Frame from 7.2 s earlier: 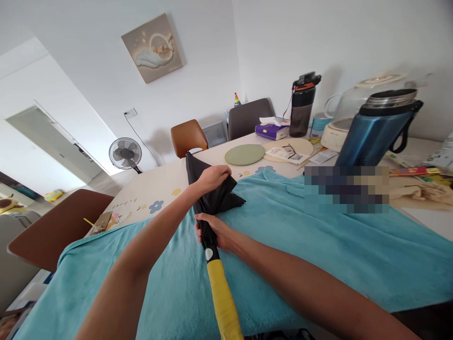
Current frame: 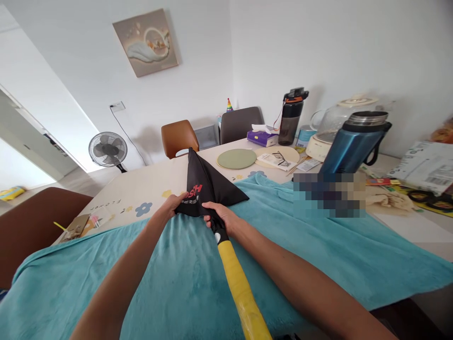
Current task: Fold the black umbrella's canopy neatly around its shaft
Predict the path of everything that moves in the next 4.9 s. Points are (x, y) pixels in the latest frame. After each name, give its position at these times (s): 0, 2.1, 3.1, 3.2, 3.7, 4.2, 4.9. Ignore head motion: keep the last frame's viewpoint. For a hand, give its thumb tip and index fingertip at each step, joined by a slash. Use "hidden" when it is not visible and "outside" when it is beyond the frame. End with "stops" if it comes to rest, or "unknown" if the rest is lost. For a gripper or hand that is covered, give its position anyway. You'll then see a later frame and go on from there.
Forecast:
black umbrella with yellow handle: (210, 204) (214, 197) (217, 193) (211, 197) (181, 229) stops
right hand: (203, 205)/(205, 209) (209, 195)/(211, 202) (211, 192)/(213, 197) (205, 198)/(207, 203) (171, 235)/(167, 243) (182, 216)/(189, 229) (187, 186)/(196, 189)

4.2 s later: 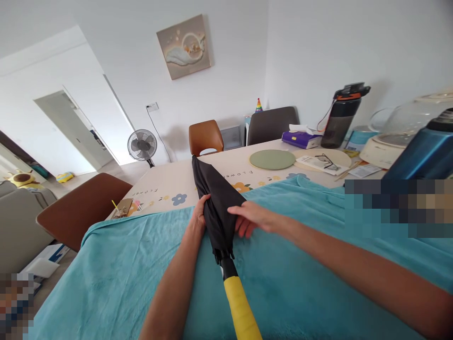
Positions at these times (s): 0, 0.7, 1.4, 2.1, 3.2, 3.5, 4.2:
black umbrella with yellow handle: (219, 224) (219, 224) (215, 220) (224, 217) (225, 214) (225, 213) (222, 217)
left hand: (212, 195)/(218, 195) (212, 193)/(219, 194) (202, 192)/(213, 195) (205, 189)/(201, 181) (196, 187)/(202, 181) (178, 202)/(180, 193) (177, 218)/(180, 214)
right hand: (226, 209)/(232, 222) (225, 181)/(233, 186) (209, 213)/(204, 225) (215, 223)/(218, 228) (219, 211)/(220, 223) (220, 210)/(221, 223) (217, 221)/(221, 224)

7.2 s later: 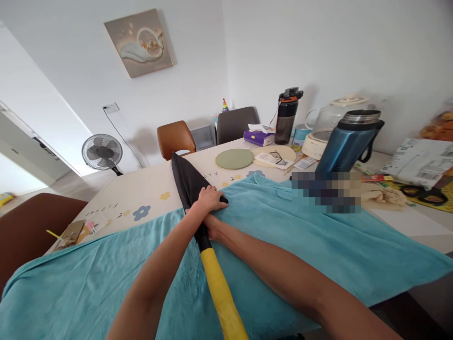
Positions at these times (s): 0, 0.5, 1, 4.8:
black umbrella with yellow handle: (195, 208) (194, 208) (193, 207) (183, 193)
left hand: (228, 203)/(224, 195) (215, 187)/(217, 189) (165, 200)/(169, 195) (187, 196)/(184, 187)

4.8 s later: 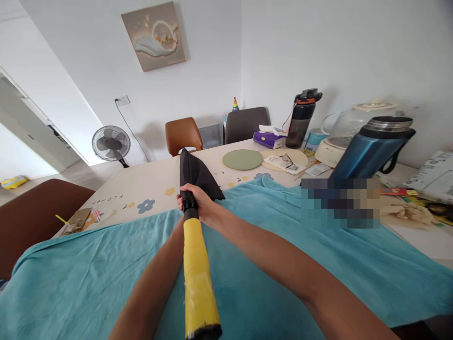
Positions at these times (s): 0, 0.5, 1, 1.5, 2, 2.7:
black umbrella with yellow handle: (189, 191) (197, 191) (203, 200) stops
left hand: (193, 193)/(190, 185) (183, 193)/(186, 191) (180, 189)/(184, 184) (223, 183)/(234, 181) (229, 173)/(231, 177) (164, 200)/(166, 191)
right hand: (181, 192)/(183, 194) (186, 191)/(189, 191) (198, 204)/(199, 207) (200, 205)/(200, 206) (200, 204)/(200, 206) (200, 198)/(200, 205)

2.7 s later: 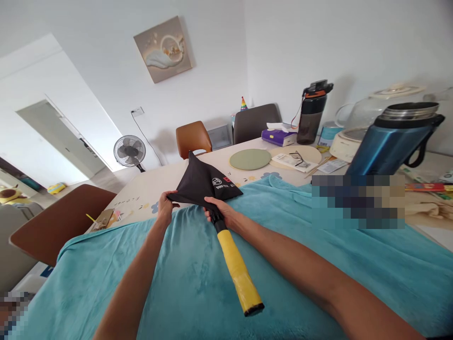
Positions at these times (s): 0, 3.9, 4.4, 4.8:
black umbrella with yellow handle: (211, 200) (200, 208) (204, 207) (204, 207)
left hand: (173, 200)/(174, 192) (184, 191)/(182, 185) (227, 204)/(224, 194) (226, 190)/(225, 193)
right hand: (205, 198)/(205, 205) (192, 211)/(195, 214) (200, 205)/(198, 209) (198, 206)/(197, 210)

